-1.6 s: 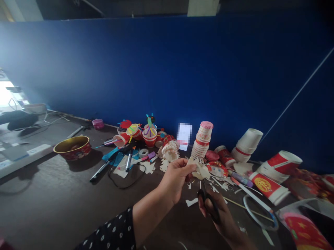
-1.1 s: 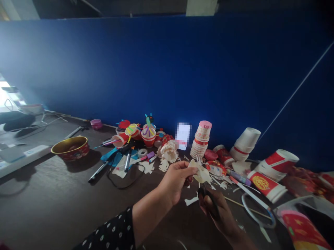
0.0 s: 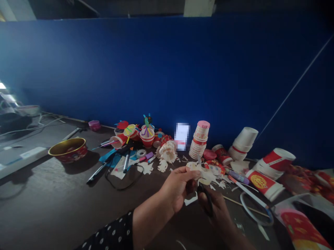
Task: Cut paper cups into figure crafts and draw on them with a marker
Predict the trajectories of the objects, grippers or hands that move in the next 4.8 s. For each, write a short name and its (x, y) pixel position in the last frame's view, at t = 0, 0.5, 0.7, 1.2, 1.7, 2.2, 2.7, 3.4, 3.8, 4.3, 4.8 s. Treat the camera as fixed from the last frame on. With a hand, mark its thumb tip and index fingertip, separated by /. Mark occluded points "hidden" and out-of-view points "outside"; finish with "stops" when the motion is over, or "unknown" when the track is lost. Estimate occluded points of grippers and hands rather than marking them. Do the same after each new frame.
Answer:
black-handled scissors: (201, 187) (209, 181) (211, 182) (216, 180) (216, 180) (219, 179) (214, 177) (209, 180) (210, 180) (210, 178) (196, 186)
white paper cup cutout: (201, 174) (198, 173) (202, 177) (200, 176) (199, 179) (200, 178) (193, 168) (196, 172) (198, 174) (193, 167) (186, 159)
left hand: (200, 170)/(191, 175) (199, 172)/(192, 166) (203, 177)/(194, 171) (207, 180)/(200, 180) (203, 177)/(200, 182) (202, 186)/(197, 184) (192, 171)/(189, 173) (198, 177)/(192, 179) (196, 172)/(193, 174) (189, 167)/(185, 169) (184, 158)/(180, 160)
right hand: (199, 193)/(201, 203) (205, 189)/(201, 197) (205, 189)/(202, 194) (206, 184)/(207, 192) (206, 183)/(210, 193) (208, 180)/(211, 188) (207, 182)/(209, 192) (199, 185)/(199, 186) (199, 186)/(199, 185) (200, 184)/(204, 189) (190, 196)/(197, 203)

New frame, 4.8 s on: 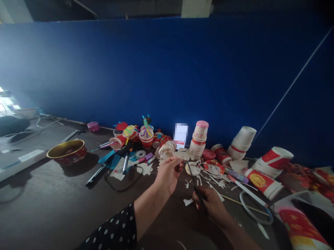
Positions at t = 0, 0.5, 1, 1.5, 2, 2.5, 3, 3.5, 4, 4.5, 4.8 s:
white paper cup cutout: (185, 159) (190, 161) (192, 163) (194, 164) (193, 163) (192, 163) (192, 164) (193, 164) (192, 165) (192, 164) (190, 162)
left hand: (183, 159)/(179, 160) (189, 164)/(186, 165) (192, 166)/(187, 170) (193, 168)/(189, 171) (193, 167)/(189, 170) (193, 166)/(187, 169) (190, 166)/(184, 168) (190, 165)/(185, 167) (190, 165)/(186, 165) (190, 163)/(188, 164) (186, 159)/(185, 158)
right hand: (190, 196)/(196, 203) (193, 193)/(198, 203) (195, 192)/(197, 202) (196, 192)/(197, 199) (197, 192)/(198, 200) (196, 191)/(200, 202) (195, 192)/(199, 203) (194, 193)/(200, 203) (194, 194)/(201, 205) (192, 195)/(199, 205) (191, 203)/(195, 206)

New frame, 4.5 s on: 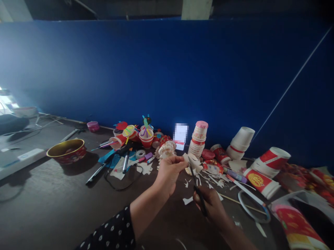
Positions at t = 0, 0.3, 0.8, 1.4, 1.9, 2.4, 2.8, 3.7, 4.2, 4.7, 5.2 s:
black-handled scissors: (196, 185) (195, 187) (210, 179) (209, 180) (208, 178) (208, 178) (211, 177) (209, 178) stops
white paper cup cutout: (192, 163) (190, 161) (195, 172) stops
left hand: (190, 163)/(187, 163) (186, 159)/(185, 157) (192, 170)/(192, 169) (197, 172)/(194, 177) (195, 170)/(194, 178) (197, 175)/(194, 179) (196, 176)/(194, 179) (197, 179)/(193, 181) (197, 179)/(194, 180) (195, 177)/(192, 179) (195, 176)/(194, 177)
right hand: (192, 194)/(198, 204) (191, 201)/(194, 205) (201, 185)/(200, 188) (198, 183)/(199, 186) (198, 184)/(197, 185) (198, 182)/(200, 189) (202, 181)/(202, 188) (199, 182)/(200, 188) stops

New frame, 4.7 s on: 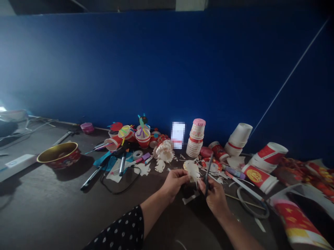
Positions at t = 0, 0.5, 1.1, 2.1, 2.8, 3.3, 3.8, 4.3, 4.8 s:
black-handled scissors: (207, 176) (206, 177) (205, 177) (208, 176) (196, 182) (198, 181) (198, 182) stops
white paper cup cutout: (192, 170) (192, 171) (191, 172) (189, 171) (185, 165) (187, 167) (186, 166) (185, 165) (183, 165)
left hand: (193, 176)/(191, 178) (193, 175)/(193, 176) (191, 173)/(188, 175) (192, 176)/(191, 175) (187, 165)/(186, 165) (191, 169)/(190, 170) (192, 168)/(189, 169) (191, 167)/(188, 167) (189, 166)/(186, 168)
right hand: (197, 180)/(197, 186) (196, 182)/(198, 185) (196, 183)/(198, 187) (199, 179)/(201, 189) (192, 189)/(192, 198) (196, 190)/(193, 197) unknown

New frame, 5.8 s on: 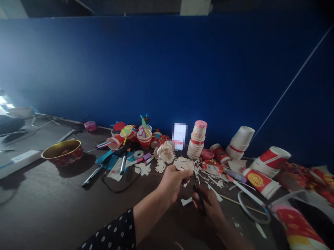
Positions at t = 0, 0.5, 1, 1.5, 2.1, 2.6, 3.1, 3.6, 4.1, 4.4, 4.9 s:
white paper cup cutout: (184, 165) (184, 163) (185, 162) (186, 162) (187, 162) (186, 163) (186, 165) (187, 168) (184, 170) (186, 171) (189, 173)
left hand: (194, 171)/(189, 172) (193, 171)/(188, 172) (190, 171)/(186, 171) (188, 171)/(183, 170) (188, 168)/(183, 168) (184, 160)/(178, 163) (184, 164)/(178, 163) (188, 169)/(181, 166) (188, 166)/(184, 167) (190, 168)/(185, 169) (191, 168)/(188, 169)
right hand: (193, 193)/(195, 201) (194, 192)/(198, 202) (193, 193)/(197, 204) (192, 195)/(196, 205) (192, 194)/(196, 205) (191, 195)/(197, 207) (195, 194)/(200, 206) stops

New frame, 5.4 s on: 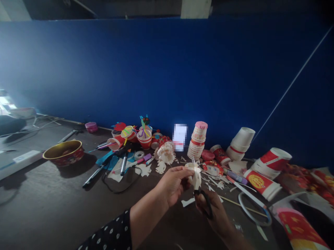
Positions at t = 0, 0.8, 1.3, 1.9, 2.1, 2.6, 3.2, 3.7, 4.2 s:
white paper cup cutout: (194, 175) (195, 177) (194, 177) (191, 176) (190, 176) (186, 175) (182, 175) (179, 175) (183, 179)
left hand: (194, 171)/(190, 173) (196, 170)/(190, 174) (196, 169)/(190, 172) (195, 167)/(189, 171) (194, 167)/(188, 169) (190, 169)/(186, 170) (186, 170)/(184, 171) (186, 171)/(182, 170) (188, 174)/(186, 173)
right hand: (199, 195)/(200, 206) (197, 195)/(196, 205) (198, 194)/(199, 205) (197, 194)/(201, 205) (197, 194)/(200, 206) (195, 195)/(200, 207) (193, 197)/(199, 209) (194, 197)/(200, 209) (196, 187)/(198, 201)

